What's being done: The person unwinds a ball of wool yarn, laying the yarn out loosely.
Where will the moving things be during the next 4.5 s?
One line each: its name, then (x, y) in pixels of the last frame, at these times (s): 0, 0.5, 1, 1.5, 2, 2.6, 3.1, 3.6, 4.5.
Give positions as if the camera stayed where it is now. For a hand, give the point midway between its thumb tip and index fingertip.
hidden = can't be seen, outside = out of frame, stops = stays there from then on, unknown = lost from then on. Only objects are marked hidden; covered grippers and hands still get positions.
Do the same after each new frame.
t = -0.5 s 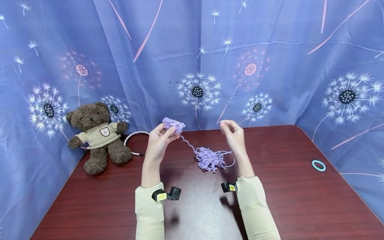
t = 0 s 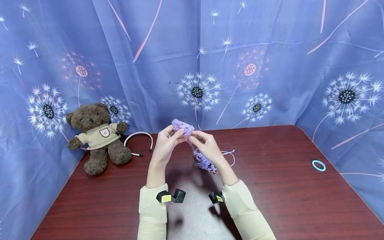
purple wool yarn: (183, 127) (174, 125) (165, 124) (157, 122) (161, 127) (172, 128) (179, 129) (173, 128) (180, 140)
left hand: (185, 128) (178, 127) (168, 125) (159, 126) (162, 127) (173, 127) (180, 129) (174, 128) (183, 136)
right hand: (192, 136) (208, 129) (230, 123) (246, 122) (250, 122) (219, 124) (191, 135) (210, 127) (223, 123)

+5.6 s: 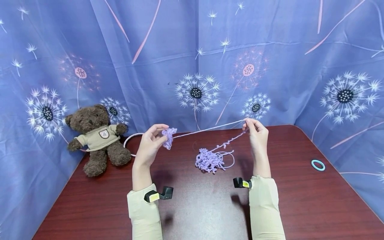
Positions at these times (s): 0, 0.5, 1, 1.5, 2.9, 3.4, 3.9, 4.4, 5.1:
purple wool yarn: (169, 137) (175, 140) (186, 142) (187, 144) (172, 139) (172, 141) (166, 138) (169, 137) (175, 138)
left hand: (170, 133) (177, 135) (188, 136) (189, 139) (175, 135) (174, 137) (168, 134) (171, 132) (177, 133)
right hand: (248, 120) (228, 122) (186, 145) (202, 132) (245, 120) (258, 120) (257, 120) (239, 121) (185, 140)

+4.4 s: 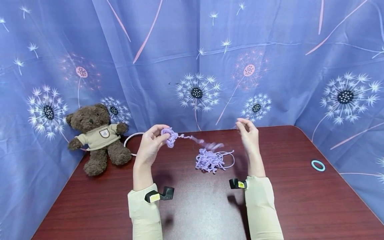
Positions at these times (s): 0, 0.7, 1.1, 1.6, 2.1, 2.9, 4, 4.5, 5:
purple wool yarn: (170, 137) (176, 137) (173, 137) (172, 137) (169, 136) (178, 138) (171, 136) (169, 133) (163, 136)
left hand: (171, 132) (178, 132) (174, 132) (172, 132) (168, 132) (178, 133) (170, 132) (165, 131) (160, 132)
right hand: (239, 121) (186, 140) (199, 133) (224, 123) (249, 122) (205, 129) (221, 126) (233, 123) (246, 122)

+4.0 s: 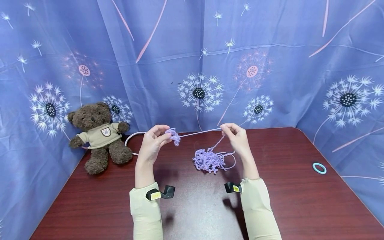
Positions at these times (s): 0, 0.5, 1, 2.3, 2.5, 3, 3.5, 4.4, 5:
purple wool yarn: (173, 136) (171, 133) (165, 135) (177, 129) (172, 127) (173, 131) (164, 127) (170, 133) (176, 133)
left hand: (172, 132) (167, 131) (162, 131) (174, 130) (173, 129) (168, 129) (163, 129) (171, 129) (174, 129)
right hand: (223, 127) (235, 124) (248, 123) (203, 133) (208, 131) (229, 125) (249, 124) (224, 125) (191, 142)

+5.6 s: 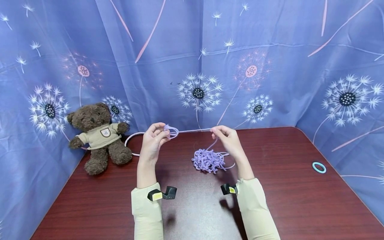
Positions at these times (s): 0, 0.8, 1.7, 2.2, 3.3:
purple wool yarn: (171, 131) (171, 129) (183, 135) (187, 134) (179, 134)
left hand: (169, 129) (164, 128) (180, 128) (180, 129) (164, 128)
right hand: (214, 130) (234, 124) (198, 134) (197, 138) (237, 124)

